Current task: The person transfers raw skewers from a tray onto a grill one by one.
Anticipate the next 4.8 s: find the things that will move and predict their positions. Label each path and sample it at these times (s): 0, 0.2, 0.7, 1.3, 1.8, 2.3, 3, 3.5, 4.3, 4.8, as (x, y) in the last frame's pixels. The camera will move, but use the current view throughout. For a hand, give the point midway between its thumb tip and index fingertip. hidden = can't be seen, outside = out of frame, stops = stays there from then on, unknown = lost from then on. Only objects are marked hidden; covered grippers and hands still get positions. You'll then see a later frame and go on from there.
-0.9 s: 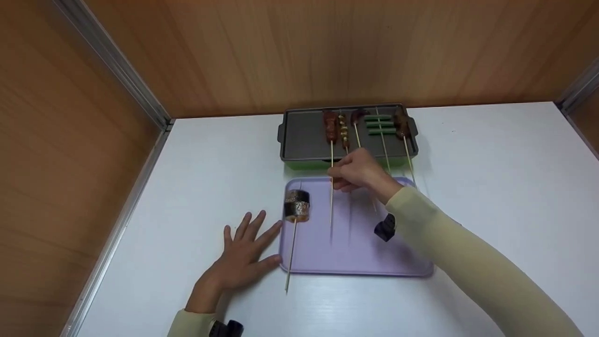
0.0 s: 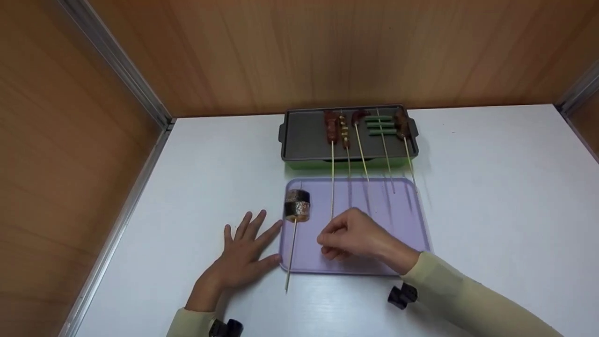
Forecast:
skewer with black and silver fish piece: (297, 208) (297, 208) (297, 208) (297, 207) (297, 207) (299, 210) (296, 222) (283, 204) (311, 150) (314, 141)
right hand: (315, 240) (311, 255) (299, 252) (283, 252) (283, 254) (290, 256) (294, 273) (285, 260) (302, 184) (306, 172)

